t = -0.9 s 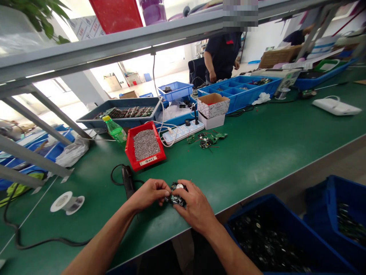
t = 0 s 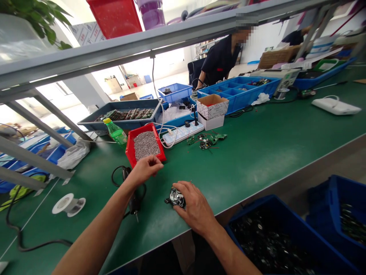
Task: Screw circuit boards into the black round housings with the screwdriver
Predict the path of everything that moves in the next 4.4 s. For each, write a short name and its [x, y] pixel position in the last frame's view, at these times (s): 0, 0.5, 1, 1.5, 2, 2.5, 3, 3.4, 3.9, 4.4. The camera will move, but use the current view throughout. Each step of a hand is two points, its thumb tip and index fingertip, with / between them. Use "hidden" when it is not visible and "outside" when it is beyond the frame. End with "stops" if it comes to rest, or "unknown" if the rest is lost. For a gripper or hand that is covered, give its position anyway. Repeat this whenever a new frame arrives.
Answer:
left hand: [164, 166]/[161, 167] [156, 147]/[155, 149] unknown

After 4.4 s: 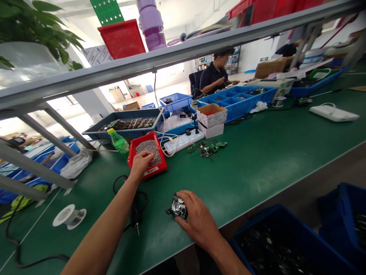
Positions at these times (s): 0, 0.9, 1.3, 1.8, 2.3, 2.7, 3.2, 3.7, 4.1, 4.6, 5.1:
black electric screwdriver: [135, 210] [135, 210] [135, 210] [135, 210] [135, 210] [135, 210] [135, 210] [135, 210] [135, 210] [135, 210] [141, 196]
left hand: [154, 155]/[154, 157] [175, 206]/[176, 206] [164, 170]/[162, 168] [155, 158]/[155, 159] [152, 156]/[149, 157] [167, 178]/[165, 177] [171, 191]/[170, 189] [176, 203]/[176, 203] [177, 204]/[176, 204] [165, 187]/[162, 188] unknown

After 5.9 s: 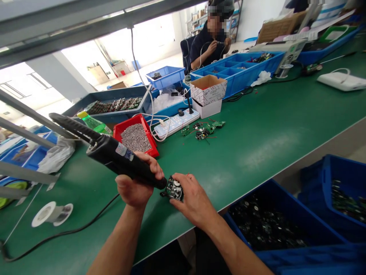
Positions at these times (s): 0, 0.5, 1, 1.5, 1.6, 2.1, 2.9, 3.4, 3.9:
black electric screwdriver: [126, 161] [128, 162] [128, 166] [129, 166] [130, 166] [125, 167] [132, 169] [126, 168] [131, 169]
left hand: [112, 178]/[149, 161] [113, 182]/[150, 163] [121, 188]/[152, 167] [128, 188]/[154, 168] [127, 189]/[154, 168] [116, 191]/[154, 167] [134, 190]/[157, 170] [120, 190]/[156, 167] [125, 191]/[157, 168]

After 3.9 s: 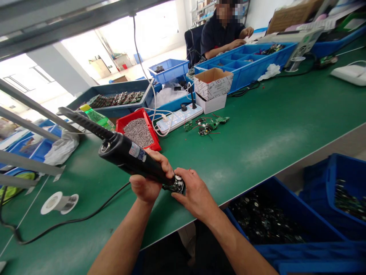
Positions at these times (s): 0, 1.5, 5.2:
black electric screwdriver: [135, 159] [142, 152] [126, 183]
left hand: [128, 182]/[160, 161] [140, 172]/[166, 158] [215, 219]/[218, 200]

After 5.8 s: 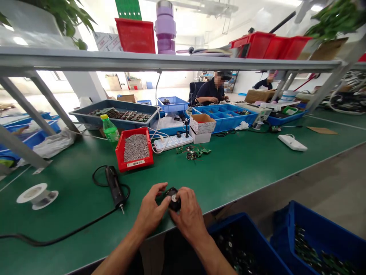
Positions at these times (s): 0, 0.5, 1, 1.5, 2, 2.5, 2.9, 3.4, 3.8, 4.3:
black round housing with white disc: [174, 199] [168, 197] [170, 198] [167, 196] [163, 193] [163, 193] [163, 193] [163, 196] [163, 203] [164, 200]
green circuit board with red wires: [180, 150] [180, 150] [183, 147] [178, 183] [170, 196] [166, 208] [162, 211] [146, 200] [144, 202] [155, 204]
left hand: [168, 195]/[168, 183] [178, 150]/[174, 149] [182, 144]/[180, 145] [178, 184]/[178, 185] [169, 203]/[171, 202] [159, 214]/[164, 205] [152, 220]/[157, 214] [139, 208]/[141, 205] [138, 210]/[140, 207] [148, 212]/[154, 210]
right hand: [175, 208]/[176, 199] [168, 209]/[172, 199] [168, 210]/[172, 198] [181, 190]/[184, 180] [176, 196]/[173, 191] [171, 200]/[167, 202] [167, 201]/[164, 206] [165, 209]/[170, 188] [176, 203]/[173, 182] [165, 209]/[169, 186]

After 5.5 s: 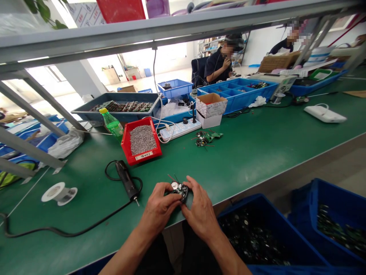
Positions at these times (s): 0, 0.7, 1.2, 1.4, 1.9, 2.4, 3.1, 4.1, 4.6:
black round housing with white disc: [180, 192] [179, 192] [180, 190] [170, 186] [170, 195] [175, 197] [174, 194] [173, 191] [174, 190]
green circuit board with red wires: [178, 192] [179, 191] [181, 190] [178, 192] [171, 196] [174, 199] [172, 197] [172, 191] [173, 192]
left hand: [178, 200]/[182, 197] [178, 200]/[182, 200] [178, 203]/[181, 197] [177, 208]/[178, 196] [167, 207]/[169, 199] [162, 208]/[164, 204] [155, 182]/[154, 173] [162, 171]/[161, 171] [166, 189]/[166, 190]
right hand: [186, 201]/[187, 178] [185, 202]/[184, 187] [183, 202]/[185, 190] unknown

